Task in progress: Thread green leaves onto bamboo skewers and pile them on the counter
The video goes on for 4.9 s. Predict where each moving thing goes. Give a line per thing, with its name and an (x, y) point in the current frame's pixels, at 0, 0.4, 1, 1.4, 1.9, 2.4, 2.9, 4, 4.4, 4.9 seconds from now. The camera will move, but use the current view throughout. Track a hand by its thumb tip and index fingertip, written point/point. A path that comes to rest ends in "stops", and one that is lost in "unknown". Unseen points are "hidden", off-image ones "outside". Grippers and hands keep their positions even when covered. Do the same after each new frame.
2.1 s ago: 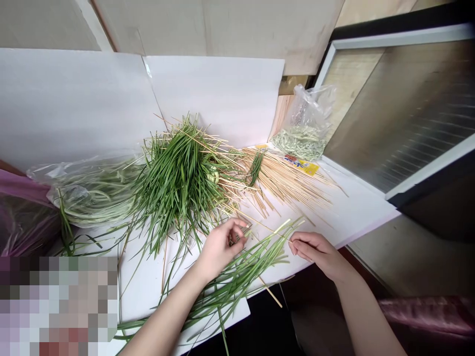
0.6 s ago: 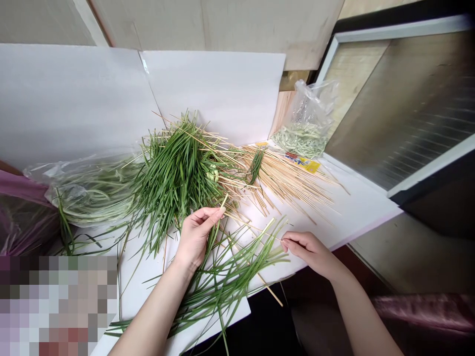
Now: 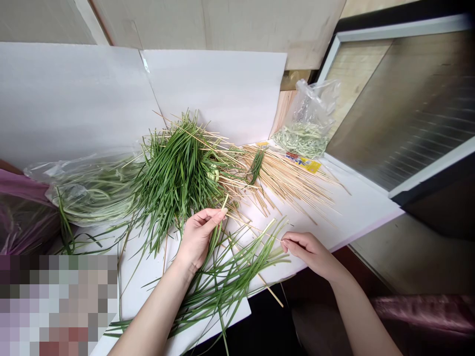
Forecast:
bamboo skewer with green leaves: (263, 235) (263, 235) (262, 239) (262, 241) (276, 232) (277, 233) (275, 233) (271, 235) stops
long green leaf: (206, 257) (206, 257) (218, 267) (223, 270) hidden hidden hidden hidden hidden hidden
left hand: (226, 213)/(224, 213) (227, 213)/(225, 213) (243, 225)/(240, 228) (251, 233)/(246, 234) (224, 212)/(236, 216) (240, 238)/(240, 239) (230, 216)/(230, 217) stops
right hand: (283, 240)/(290, 255) (282, 241)/(290, 256) (275, 243)/(283, 258) (272, 244)/(279, 261) (297, 240)/(303, 254) (295, 240)/(303, 255) (295, 239)/(302, 254) (292, 242)/(299, 257) stops

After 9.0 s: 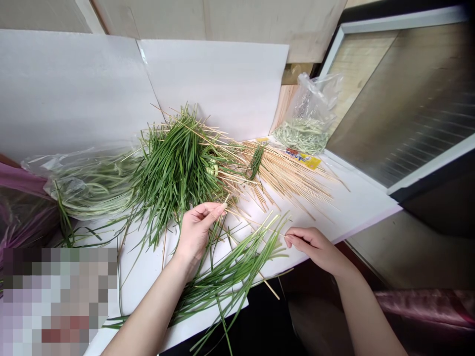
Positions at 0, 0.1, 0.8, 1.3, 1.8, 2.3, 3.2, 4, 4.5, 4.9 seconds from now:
bamboo skewer with green leaves: (267, 228) (267, 228) (267, 229) (267, 228) (267, 228) (267, 228) (261, 228) (258, 231) (257, 231) (241, 196)
thin green leaf: (204, 254) (204, 254) (205, 255) (205, 254) (205, 255) (205, 255) (219, 261) (219, 265) (220, 265) hidden
left hand: (225, 208)/(224, 207) (225, 207)/(225, 207) (224, 205)/(224, 206) (224, 206)/(226, 208) (224, 207)/(225, 206) (227, 207)/(224, 205) (247, 225)/(245, 223) (242, 220)/(241, 226) (247, 225)/(243, 229) (230, 191)/(228, 195)
right hand: (287, 236)/(294, 250) (287, 235)/(293, 250) (286, 236)/(293, 250) (286, 236)/(294, 250) (286, 237)/(292, 251) (285, 235)/(291, 250) (278, 236)/(283, 251) (274, 239)/(279, 253) (272, 239)/(276, 254) (270, 214)/(262, 213)

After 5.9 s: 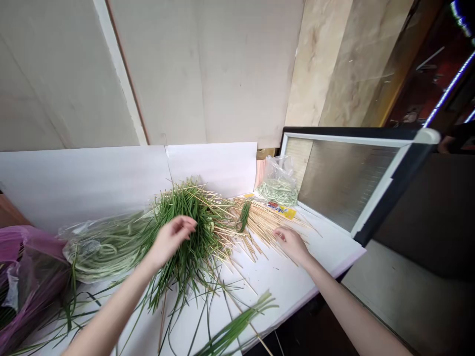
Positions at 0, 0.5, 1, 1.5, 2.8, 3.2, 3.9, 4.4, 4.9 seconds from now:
bamboo skewer: hidden (271, 228) (271, 238) (259, 286) (263, 292) (263, 292) (262, 293) (258, 299) (258, 299)
broad green leaf: hidden (226, 326) (210, 319) (202, 312) (207, 310) stops
left hand: (194, 226)/(195, 224) (247, 324)/(249, 315) (229, 288)/(227, 289) (224, 271)/(226, 267) (224, 270)/(223, 280) (224, 271)/(222, 284) (224, 272)/(224, 277) (224, 273)/(224, 279) (226, 274)/(225, 281)
right hand: (275, 234)/(274, 236) (268, 229)/(271, 226) (269, 236)/(268, 240) (254, 282)/(258, 293) (254, 288)/(254, 300) (254, 288)/(254, 300) (251, 289)/(253, 302) (251, 290)/(248, 303) (251, 290)/(248, 304)

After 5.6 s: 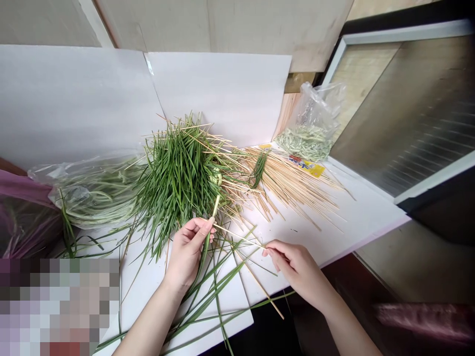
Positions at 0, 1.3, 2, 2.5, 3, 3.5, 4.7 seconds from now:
bamboo skewer: (263, 247) (249, 247) (279, 236) (279, 235) (267, 243) stops
broad green leaf: (200, 270) (216, 284) (246, 279) (247, 278) (239, 288) stops
slender green leaf: hidden hidden (209, 284) (201, 278) (195, 274) stops
left hand: (215, 223)/(213, 230) (243, 249)/(242, 252) (242, 256)/(243, 253) (228, 236)/(230, 236) (210, 220)/(211, 221) (211, 220)/(210, 225) (211, 221)/(209, 232)
right hand: (270, 249)/(266, 261) (262, 253)/(256, 264) (290, 240)/(285, 250) (291, 239)/(287, 250) (283, 248)/(283, 262) (278, 249)/(280, 262) (279, 249)/(281, 262)

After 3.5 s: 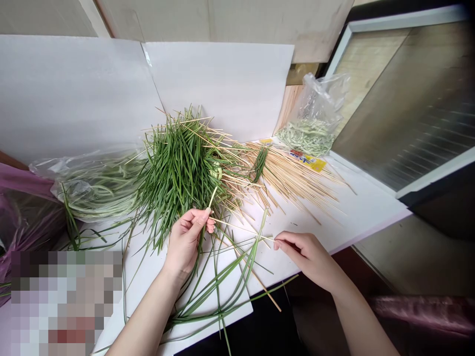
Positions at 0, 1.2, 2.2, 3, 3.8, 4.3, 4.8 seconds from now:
bamboo skewer: (265, 237) (266, 236) (266, 236) (251, 240) (250, 230) (256, 227) (274, 219)
broad green leaf: (237, 279) (236, 277) (234, 277) (227, 280) (228, 272) (238, 250) (248, 232)
slender green leaf: (195, 265) (196, 265) (196, 266) (213, 274) (215, 267) (219, 261) hidden
narrow green leaf: (232, 306) (232, 306) (232, 306) (232, 306) (232, 306) (232, 306) (221, 275)
left hand: (211, 213)/(210, 218) (211, 213)/(209, 224) (213, 214)/(212, 215) (237, 233)/(235, 236) (224, 233)/(199, 207) (279, 330)/(273, 300) (245, 267)/(260, 255)
right hand: (277, 241)/(279, 254) (279, 241)/(280, 254) (278, 242)/(279, 255) (266, 245)/(260, 256) (268, 241)/(264, 253) (272, 234)/(266, 245) (286, 228)/(281, 237)

